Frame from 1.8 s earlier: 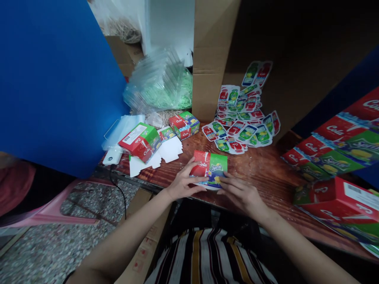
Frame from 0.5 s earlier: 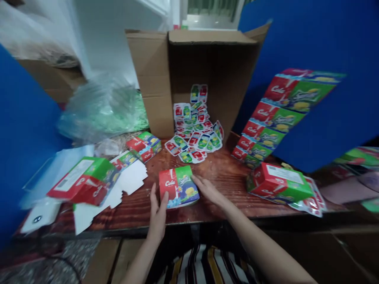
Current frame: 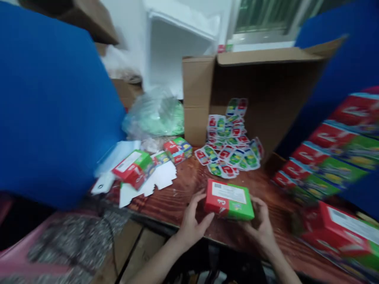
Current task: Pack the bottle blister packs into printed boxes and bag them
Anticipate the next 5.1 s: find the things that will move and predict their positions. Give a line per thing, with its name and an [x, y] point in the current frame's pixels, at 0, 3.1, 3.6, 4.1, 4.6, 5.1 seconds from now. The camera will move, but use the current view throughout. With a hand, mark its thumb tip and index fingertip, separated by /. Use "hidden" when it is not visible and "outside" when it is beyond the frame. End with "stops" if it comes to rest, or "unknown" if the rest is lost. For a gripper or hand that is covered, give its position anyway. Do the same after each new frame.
red and green printed box: [229, 200] hidden [251, 202] stops
clear plastic bag: hidden [119, 160] [177, 178] [231, 228] [284, 275] outside
left hand: [210, 216]/[207, 195] [135, 170]/[133, 171] [191, 201]/[194, 197] [203, 195]/[187, 173] [247, 230]/[233, 189] [256, 230]/[256, 233]

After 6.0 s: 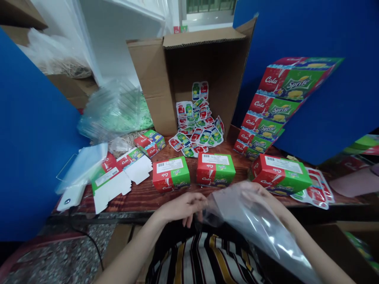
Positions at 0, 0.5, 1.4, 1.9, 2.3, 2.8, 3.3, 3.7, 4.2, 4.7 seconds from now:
red and green printed box: [216, 170] [216, 170] [216, 170] [216, 170] [214, 169] [217, 170] [223, 179] stops
clear plastic bag: [258, 225] [254, 176] [244, 249] [234, 242] [244, 247] [230, 250] [236, 253] [235, 248] [254, 241] [236, 178]
left hand: [209, 203]/[207, 210] [214, 176]/[224, 195] unknown
right hand: [244, 194]/[242, 198] [235, 164]/[232, 163] [237, 210]/[233, 207] [226, 196]/[223, 194] [211, 180]/[206, 152] [224, 177]/[229, 155] [239, 194]/[249, 172] [239, 230]/[230, 223] [252, 196]/[249, 196] [235, 163]/[234, 166]

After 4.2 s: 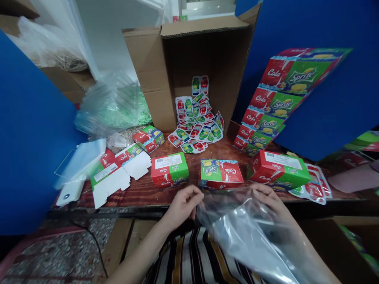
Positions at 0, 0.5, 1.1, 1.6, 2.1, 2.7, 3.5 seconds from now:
clear plastic bag: [252, 235] [235, 173] [234, 170] [230, 165] [228, 166] [226, 165] [224, 158]
left hand: [204, 194]/[201, 200] [201, 160]/[202, 164] [199, 163]/[199, 162] [198, 160]/[199, 161] [197, 165]/[200, 168] [197, 164]/[198, 164] [199, 173]/[200, 173]
right hand: [251, 191]/[248, 191] [234, 159]/[233, 162] [230, 164]/[231, 160] unknown

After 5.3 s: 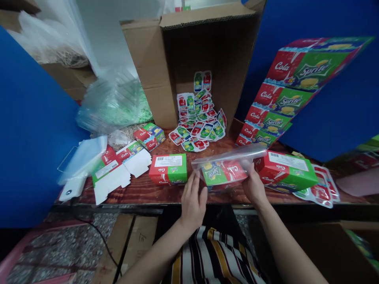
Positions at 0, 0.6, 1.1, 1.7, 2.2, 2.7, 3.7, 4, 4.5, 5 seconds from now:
red and green printed box: [224, 174] [220, 178] [219, 176] [219, 175] [220, 175] [219, 177] [222, 184] [221, 195] [219, 193] [222, 187]
clear plastic bag: [227, 166] [225, 169] [225, 168] [223, 169] [221, 171] [220, 175] [228, 205] [228, 214] [226, 214] [228, 210]
left hand: [203, 188]/[199, 172] [208, 190]/[195, 168] [212, 186]/[198, 164] [213, 189]/[200, 161] [215, 189]/[197, 157] [213, 190]/[202, 166] [215, 183]/[209, 174] [208, 196]/[201, 191] [205, 225]/[199, 202] [205, 215]/[206, 220]

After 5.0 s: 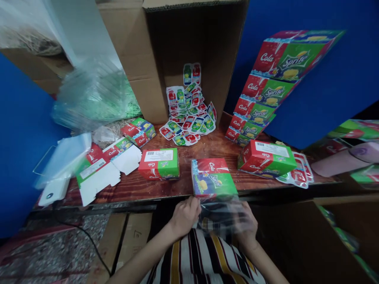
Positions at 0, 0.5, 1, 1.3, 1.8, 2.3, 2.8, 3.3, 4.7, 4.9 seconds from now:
clear plastic bag: [219, 199] [225, 195] [225, 196] [223, 194] [224, 192] [226, 195] [224, 194] [224, 194] [217, 196] [217, 192]
left hand: [198, 205]/[199, 210] [198, 203]/[202, 211] [214, 230]/[207, 225] [217, 226]/[208, 222] [214, 215]/[212, 217] [215, 222]/[209, 222] [212, 215]/[207, 216] [216, 227]/[205, 225] [205, 228]/[201, 229] [203, 222]/[199, 223]
right hand: [235, 209]/[232, 207] [248, 212]/[248, 207] [211, 242]/[214, 235] [209, 232]/[213, 233] [212, 227]/[217, 226] [211, 231]/[213, 226] [217, 231]/[221, 237] unknown

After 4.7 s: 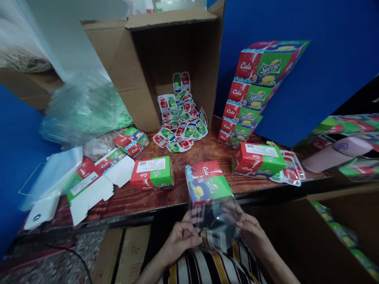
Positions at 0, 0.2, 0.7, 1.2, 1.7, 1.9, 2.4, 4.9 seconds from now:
red and green printed box: [208, 183] [209, 185] [206, 176] [202, 165] [201, 164] [203, 165] [204, 164] [261, 244]
clear plastic bag: [212, 202] [211, 197] [210, 184] [201, 168] [201, 166] [203, 167] [204, 166] [261, 245]
left hand: [200, 238]/[197, 239] [199, 230]/[195, 232] [189, 195]/[188, 201] [182, 177]/[184, 183] [183, 171]/[185, 175] [187, 172]/[179, 162] [192, 173]/[182, 163] [238, 224]/[229, 201]
right hand: [238, 222]/[240, 228] [235, 220]/[238, 225] [237, 187]/[236, 195] [225, 170]/[223, 175] [221, 163]/[221, 164] [223, 162]/[226, 162] [204, 177]/[221, 162] [279, 238]/[247, 198]

